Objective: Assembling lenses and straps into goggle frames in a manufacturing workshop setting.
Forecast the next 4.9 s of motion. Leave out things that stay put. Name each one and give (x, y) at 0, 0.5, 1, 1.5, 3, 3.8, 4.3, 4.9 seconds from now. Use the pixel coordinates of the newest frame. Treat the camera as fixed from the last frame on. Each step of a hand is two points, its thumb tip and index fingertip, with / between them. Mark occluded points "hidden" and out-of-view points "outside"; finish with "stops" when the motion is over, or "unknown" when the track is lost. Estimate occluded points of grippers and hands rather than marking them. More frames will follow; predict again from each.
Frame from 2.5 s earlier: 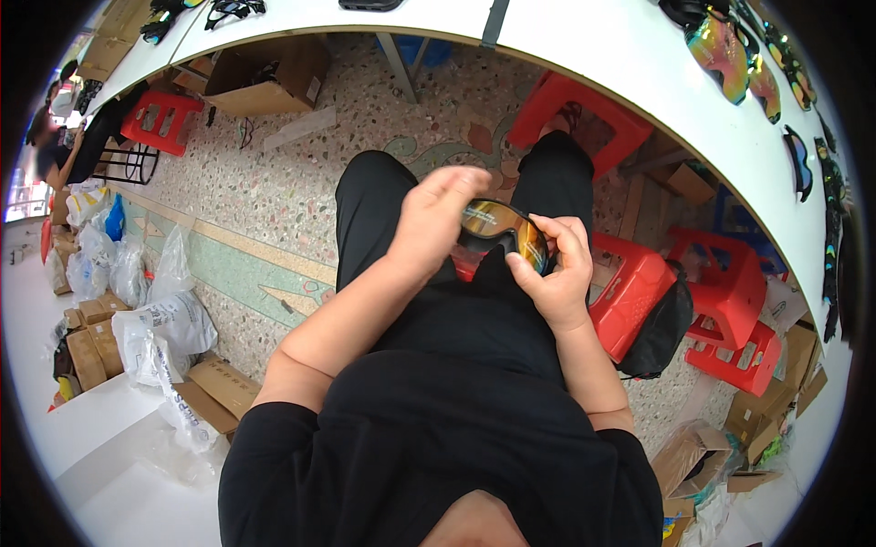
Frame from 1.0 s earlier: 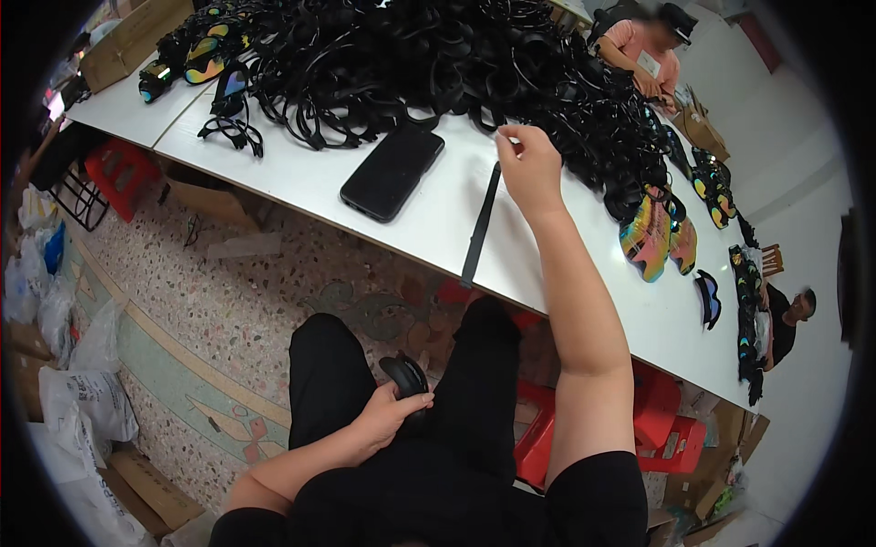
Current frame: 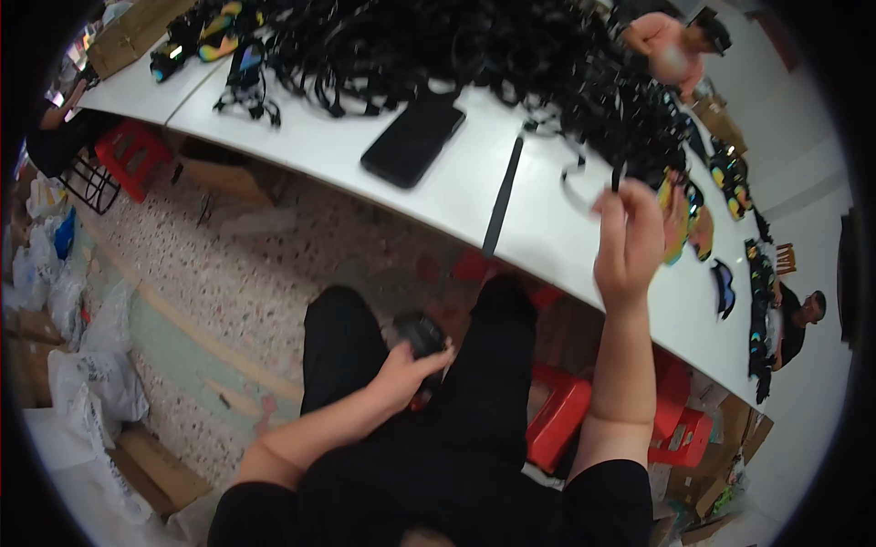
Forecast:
black goggles with mirrored lens: (420, 336) (477, 364) (484, 375) (478, 370) (493, 400) (495, 402) (500, 405) (505, 406)
thin black outer goggle rim: (602, 161) (499, 367) (494, 381) (475, 367) (498, 393) (498, 397) (504, 400) (508, 402)
left hand: (448, 355)/(446, 344) (492, 394)/(499, 376) (500, 399)/(503, 380) (472, 401)/(477, 368) (499, 402)/(502, 370) (491, 386)/(495, 380) (491, 392)/(490, 387) (500, 389)/(496, 390)
right hand: (605, 201)/(606, 193) (512, 388)/(517, 366) (505, 395)/(507, 375) (514, 385)/(512, 377) (509, 402)/(509, 381) (500, 399)/(503, 379) (517, 406)/(517, 387) (517, 385)/(524, 388)

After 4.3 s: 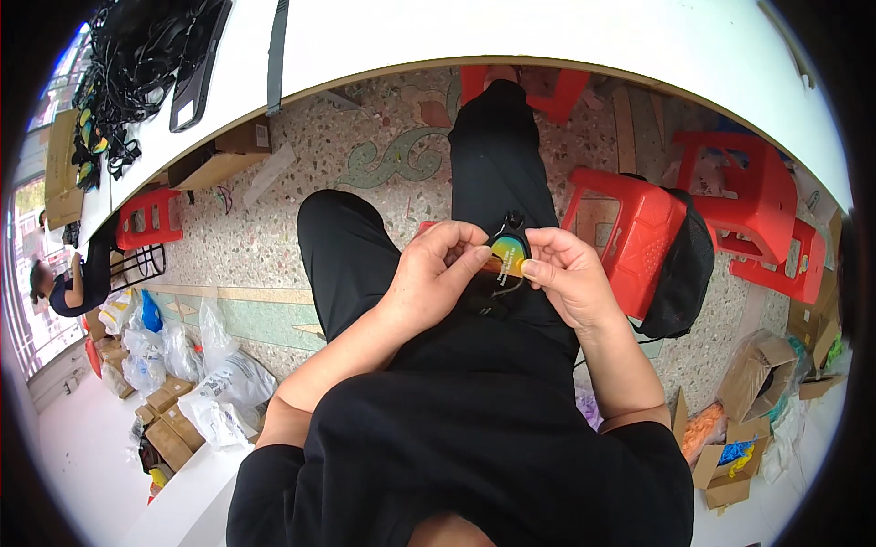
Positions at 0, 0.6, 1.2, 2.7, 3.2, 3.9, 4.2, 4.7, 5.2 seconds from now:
black goggles with mirrored lens: (501, 267) (505, 268) (498, 261) (498, 266) (513, 284) (522, 289) (519, 295) (509, 296) (515, 282)
thin black outer goggle rim: (505, 257) (508, 260) (498, 257) (498, 272) (515, 278) (526, 281) (523, 287) (513, 288) (515, 276)
left hand: (482, 252)/(480, 245) (486, 247)/(485, 247) (479, 289)/(456, 280) (476, 241)/(476, 224) (503, 263)/(505, 243) (522, 274)/(513, 268) (520, 282)/(511, 273) (512, 283)/(499, 276) (493, 280)/(482, 274)
right hand: (526, 262)/(522, 232) (516, 230)/(531, 231) (496, 281)/(525, 243) (488, 296)/(530, 241) (528, 257)/(540, 255) (530, 288)/(530, 267) (529, 296)/(522, 272) (522, 296)/(526, 268) (505, 307)/(531, 259)

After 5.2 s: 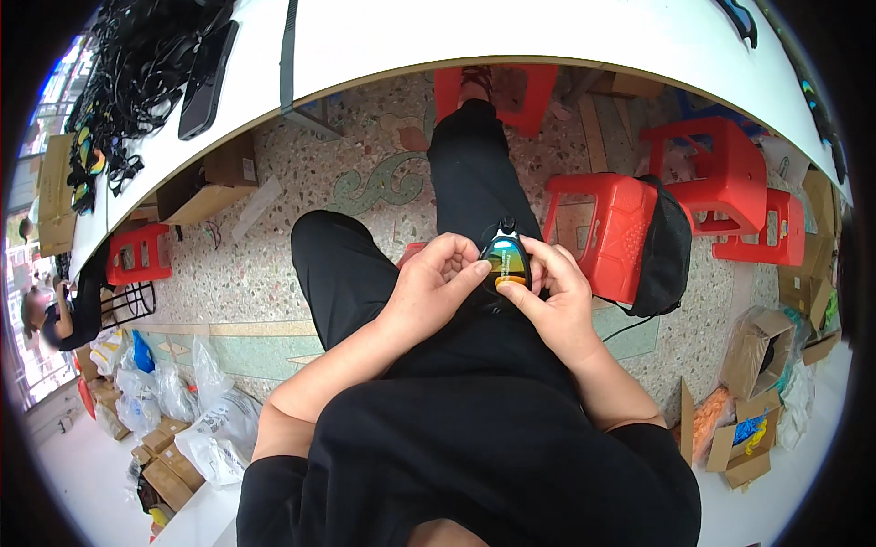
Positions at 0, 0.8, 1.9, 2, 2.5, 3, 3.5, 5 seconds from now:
black goggles with mirrored lens: (505, 265) (478, 269) (466, 272) (465, 274) (480, 282) (468, 288) (467, 292) (474, 278)
thin black outer goggle rim: (505, 260) (477, 276) (468, 276) (466, 277) (481, 286) (469, 290) (468, 293) (475, 281)
left hand: (485, 266)/(474, 262) (469, 291)/(442, 267) (458, 283)/(442, 254) (460, 286)/(443, 256) (474, 299)/(453, 261) (456, 322)/(451, 295) (453, 320)/(450, 300) (472, 299)/(461, 262)
right hand: (499, 291)/(518, 242) (475, 266)/(457, 228) (490, 290)/(488, 274) (490, 290)/(488, 272) (496, 307)/(492, 257) (478, 306)/(482, 279) (481, 307)/(484, 283) (477, 308)/(474, 256)

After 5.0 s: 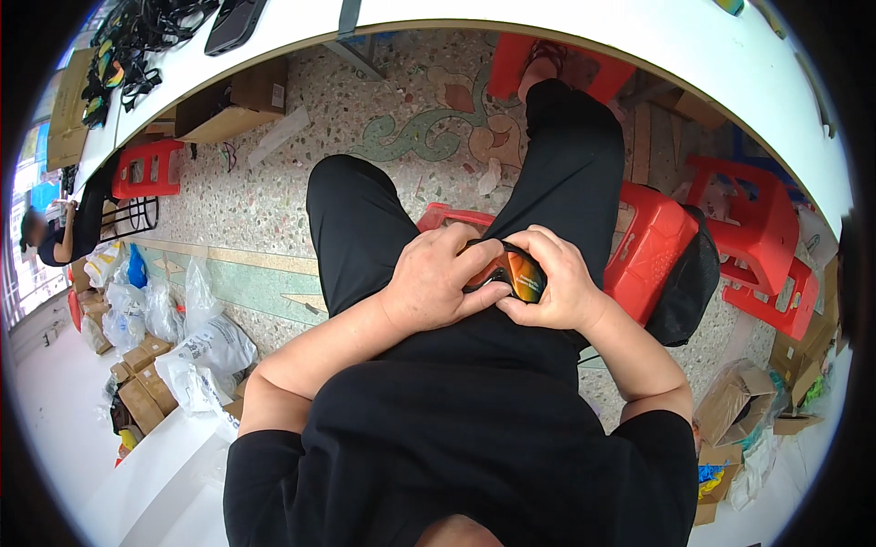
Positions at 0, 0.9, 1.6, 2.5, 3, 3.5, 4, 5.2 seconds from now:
black goggles with mirrored lens: (506, 268) (504, 254) (491, 285) (499, 255) (495, 250) (713, 191) hidden hidden
thin black outer goggle rim: (506, 271) (504, 257) (491, 288) (499, 258) (495, 251) (713, 191) hidden hidden
left hand: (499, 289)/(497, 248) (500, 270)/(492, 224) (482, 314)/(483, 254) (484, 264)/(474, 217) (481, 264)/(454, 217) (481, 252)/(475, 223) (476, 239)/(473, 225) (358, 137)/(345, 129)
right hand: (502, 299)/(513, 245) (501, 286)/(510, 238) (505, 315)/(509, 258) (500, 270)/(528, 221) (539, 269)/(552, 235) (738, 222)/(752, 208) unknown

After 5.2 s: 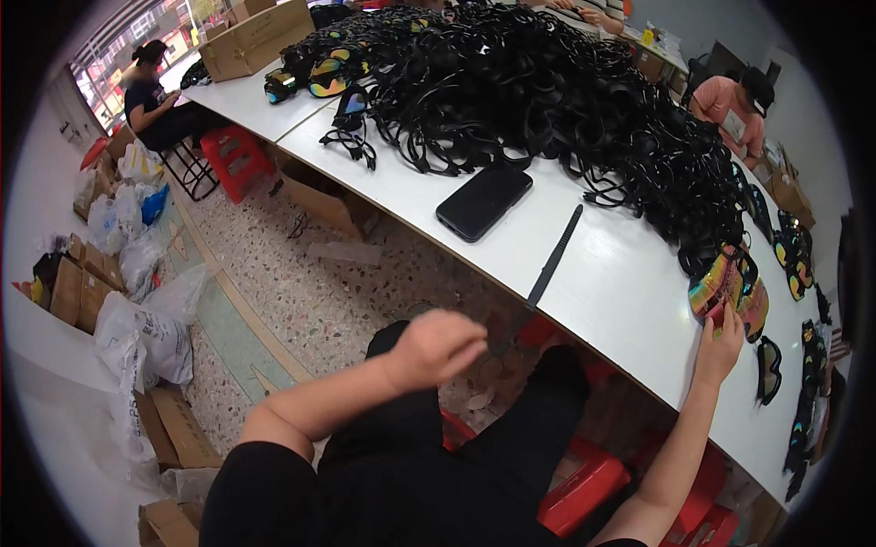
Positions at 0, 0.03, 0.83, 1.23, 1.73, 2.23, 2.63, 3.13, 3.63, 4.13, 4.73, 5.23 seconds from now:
rainbow mirrored lens: (714, 293) (715, 291) (721, 296) (592, 451) (572, 456) (513, 436) (527, 432) (520, 434) (513, 437) (502, 442) (499, 441) (492, 442)
black padded goggle frame: hidden hidden (563, 134) (573, 398) (530, 414) (515, 408) (515, 417) (512, 424) (503, 429) (491, 433) (489, 434) (483, 436)
left hand: (480, 352)/(479, 343) (479, 328)/(478, 320) (551, 118)/(558, 116) (562, 379)/(578, 373) (484, 396)/(506, 380) (510, 393)/(515, 395) (511, 392)/(515, 395) (509, 396)/(511, 400) (496, 412)/(510, 405) (487, 449)/(518, 414) (474, 459)/(514, 420) (466, 468)/(505, 424)
right hand: (712, 318)/(727, 302) (712, 319)/(726, 303) (722, 326)/(739, 315) (586, 464)/(585, 418) (595, 457)/(590, 419) (507, 450)/(531, 430) (519, 445)/(546, 431) (514, 447)/(540, 434) (507, 449)/(531, 435) (495, 453)/(516, 440) stops

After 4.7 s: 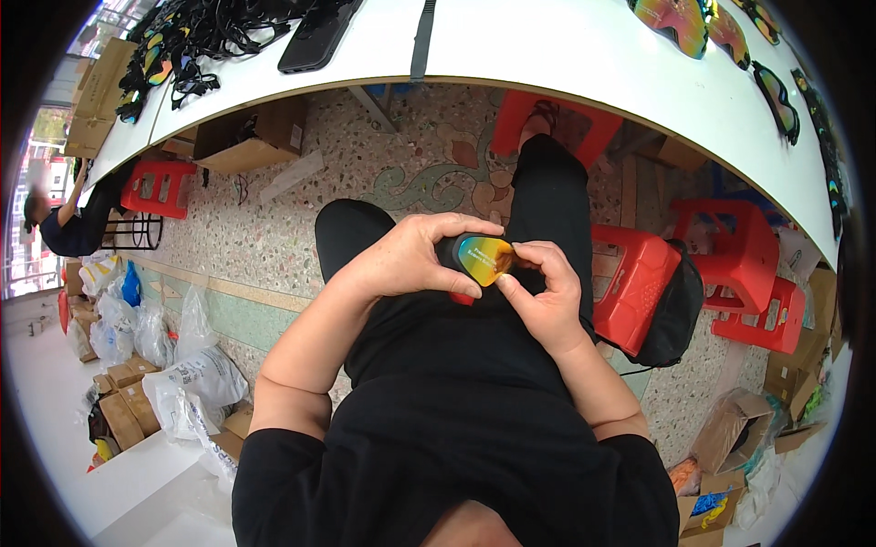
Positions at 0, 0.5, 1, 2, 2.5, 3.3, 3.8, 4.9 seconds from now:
rainbow mirrored lens: (487, 258) (480, 263) (480, 274) (477, 268) (476, 268) (497, 270) (480, 266) (485, 237)
black padded goggle frame: (479, 256) (473, 262) (476, 271) (476, 271) (474, 270) (493, 273) (480, 269) (490, 245)
left hand: (475, 295)/(497, 226) (472, 310)/(490, 234) (460, 320)/(488, 245) (460, 300)/(477, 232) (458, 306)/(475, 232) (483, 292)/(486, 239) (461, 274)/(459, 231) (473, 255)/(449, 219)
right hand: (501, 277)/(516, 250) (498, 280)/(516, 245) (515, 271)/(502, 247) (489, 324)/(500, 247) (489, 310)/(508, 258) (542, 267)/(501, 237) (560, 277)/(521, 257) (538, 279)/(527, 222)

